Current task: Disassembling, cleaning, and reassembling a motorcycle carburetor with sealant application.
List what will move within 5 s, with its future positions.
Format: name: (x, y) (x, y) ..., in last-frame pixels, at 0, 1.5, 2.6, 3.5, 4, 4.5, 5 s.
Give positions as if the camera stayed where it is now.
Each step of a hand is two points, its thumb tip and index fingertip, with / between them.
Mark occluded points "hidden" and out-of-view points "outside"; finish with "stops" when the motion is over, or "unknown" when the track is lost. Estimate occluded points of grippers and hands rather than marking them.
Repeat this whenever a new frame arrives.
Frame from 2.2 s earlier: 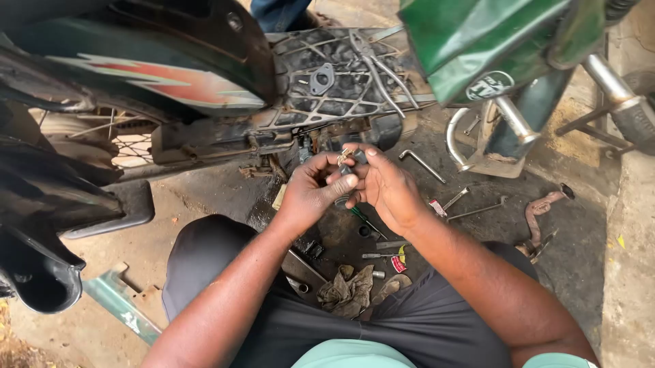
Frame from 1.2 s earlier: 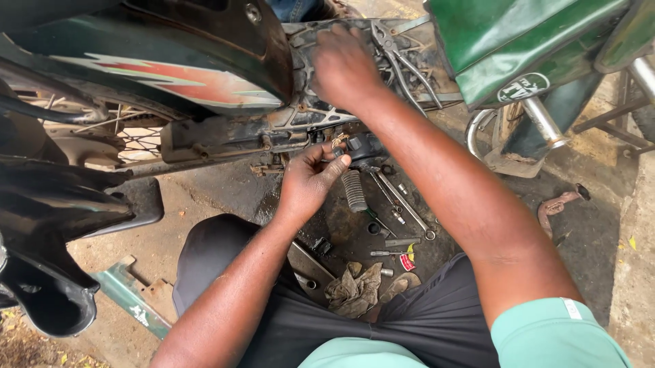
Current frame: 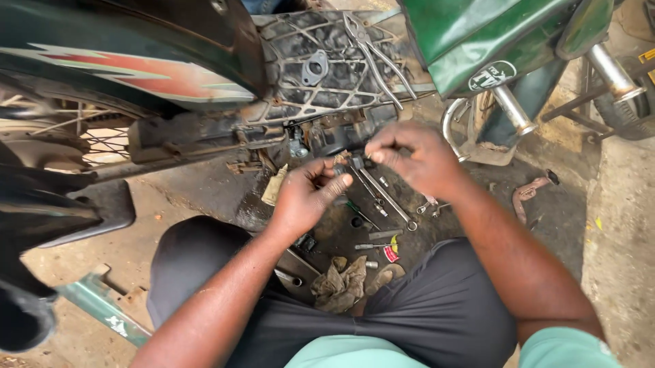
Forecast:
black carburetor float with brass hinge: (341, 166) (355, 181) (335, 175) (344, 168) (351, 164) (352, 166) (366, 157)
silver carburetor body: (297, 144) (297, 144) (297, 144) (297, 144) (297, 144) (297, 144) (283, 141)
left hand: (348, 181)/(343, 167) (365, 196)/(354, 178) (351, 189)/(327, 159) (347, 191)/(333, 163) (346, 183)/(334, 155) (344, 190)/(341, 158) (323, 180)/(314, 159)
right hand: (372, 158)/(368, 152) (367, 182)/(370, 178) (345, 192)/(353, 182) (356, 175)/(360, 166) (353, 184)/(358, 155) (346, 190)/(355, 155) (349, 170)/(368, 145)

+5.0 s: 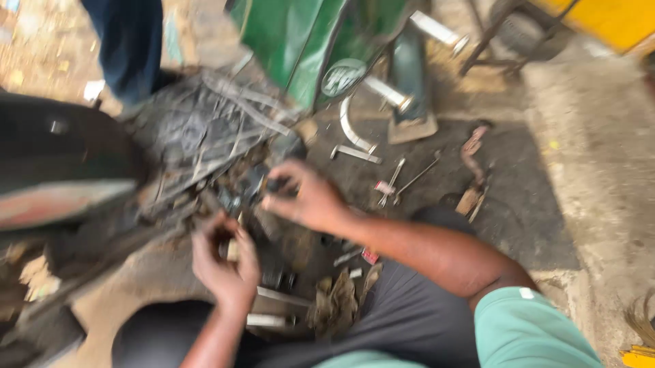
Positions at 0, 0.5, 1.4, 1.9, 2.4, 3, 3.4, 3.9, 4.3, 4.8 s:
black carburetor float with brass hinge: (276, 186) (278, 176) (278, 173) (283, 171) (284, 169) (293, 161) (292, 167) (272, 177) (273, 192) (272, 204)
silver carburetor body: (228, 199) (225, 201) (219, 196) (239, 213) (245, 210) (253, 208) (254, 202) (250, 208) (253, 203) (249, 199)
left hand: (242, 228)/(222, 215) (224, 217)/(213, 221) (223, 197)/(206, 200) (221, 191)/(239, 197) (223, 192)/(254, 204) (225, 195)/(250, 195) (231, 187)/(267, 201) (227, 193)/(261, 201) (226, 189)/(263, 198) (218, 188)/(260, 198)
right hand: (267, 205)/(274, 175) (276, 192)/(282, 164) (275, 191)/(282, 162) (278, 189)/(280, 163) (286, 182)/(286, 158) (298, 171)/(297, 149) (297, 180)/(292, 153) (280, 193)/(272, 159) (281, 207)/(275, 175) (280, 218)/(278, 187)

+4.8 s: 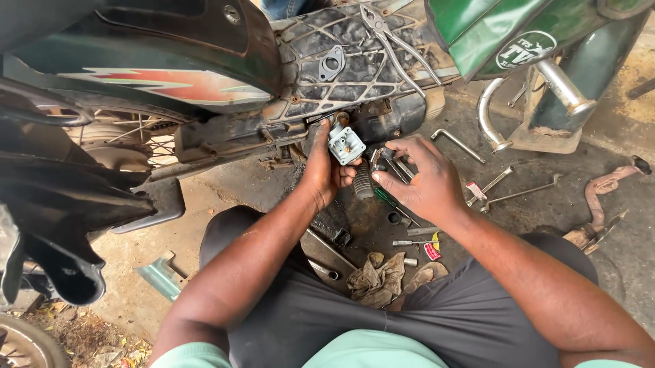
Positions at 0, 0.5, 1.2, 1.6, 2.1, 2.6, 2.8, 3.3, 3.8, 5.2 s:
black carburetor float with brass hinge: (377, 159) (375, 154) (356, 149) (358, 148) (357, 146) (357, 146) (355, 146) (352, 144) stops
left hand: (322, 122)/(355, 148) (323, 122)/(356, 148) (323, 121)/(356, 138) (323, 122)/(356, 137) (324, 122)/(356, 137) (324, 120)/(357, 140) (333, 123)/(357, 140) (340, 120)/(361, 137) (332, 119)/(362, 146) (336, 109)/(364, 144)
right hand: (378, 177)/(390, 145) (374, 173)/(388, 140) (338, 163)/(360, 137) (339, 161)/(362, 135) (339, 160)/(363, 135) (342, 160)/(364, 135) (343, 161)/(363, 135) (351, 151)/(386, 116) (358, 35)/(357, 32) (367, 40)/(359, 39)

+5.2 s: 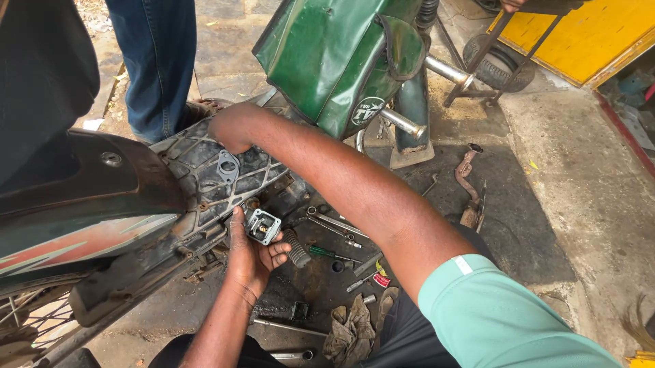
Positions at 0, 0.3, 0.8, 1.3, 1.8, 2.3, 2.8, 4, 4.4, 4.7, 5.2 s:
silver carburetor body: (262, 226) (260, 228) (257, 225) (255, 226) (257, 223) stops
left hand: (234, 210)/(274, 224) (232, 211)/(272, 226) (235, 209)/(270, 222) (248, 226)/(267, 226) (252, 221)/(267, 223) (248, 217)/(268, 220) (246, 219)/(263, 221) (243, 215)/(265, 219) (238, 215)/(262, 219) (240, 219)/(262, 220) (245, 219)/(265, 221)
right hand: (238, 143)/(232, 144) (233, 141)/(232, 141) (231, 142)/(230, 139) (265, 170)/(262, 165) (259, 203)/(256, 202) (257, 203)/(253, 203) (253, 207)/(251, 206) (251, 204)/(251, 205) (248, 204)/(248, 204) (255, 205)/(255, 206) (254, 202)/(256, 204)

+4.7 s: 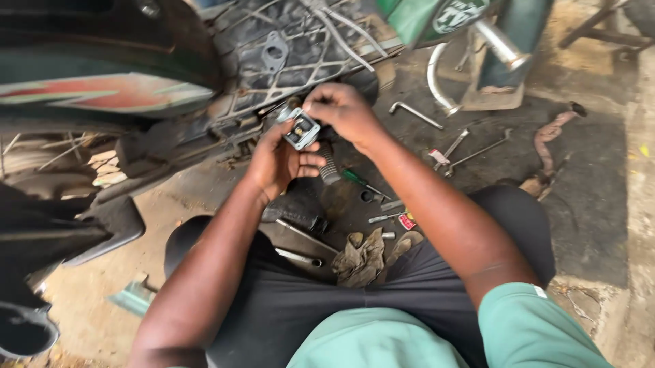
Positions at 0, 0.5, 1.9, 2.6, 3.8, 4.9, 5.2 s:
black carburetor float with brass hinge: (301, 130) (302, 129) (301, 128) (297, 131) hidden (286, 123) (298, 131)
silver carburetor body: (299, 128) (300, 127) (299, 126) (296, 131) (297, 120) (287, 122) (298, 133)
left hand: (286, 121)/(309, 129) (291, 122)/(312, 132) (283, 109)/(315, 125) (280, 116)/(308, 127) (279, 118)/(312, 123) (258, 103)/(302, 122) (260, 107)/(309, 122)
right hand: (306, 109)/(305, 111) (306, 106)/(307, 109) (306, 110)/(308, 106) (298, 116)/(302, 111) (308, 101)/(306, 98) (351, 202)/(356, 199) (361, 206)/(362, 202)

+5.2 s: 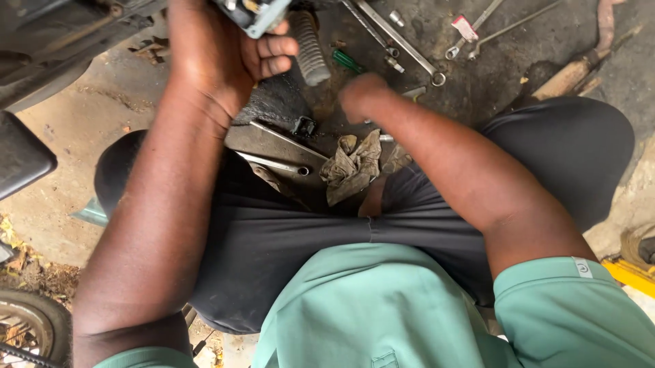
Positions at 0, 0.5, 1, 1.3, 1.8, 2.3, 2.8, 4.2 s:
black carburetor float with brass hinge: (256, 8) (270, 8) (269, 7) (263, 10) outside (234, 17) (233, 10) (248, 22)
silver carburetor body: (256, 12) (268, 5) (268, 2) (260, 8) outside (233, 14) (230, 6) (247, 17)
square metal float bowl: (303, 126) (302, 125) (301, 124) (294, 102) (317, 70) (342, 36) (344, 25) outside
left hand: outside outside outside outside/(278, 8) outside outside/(250, 5) outside outside/(259, 8)
right hand: (356, 114)/(357, 108) (305, 132)/(291, 128) (310, 129)/(304, 114) (299, 125)/(288, 93) (300, 52)/(295, 51) (355, 41)/(344, 42) (362, 27)/(341, 4) outside

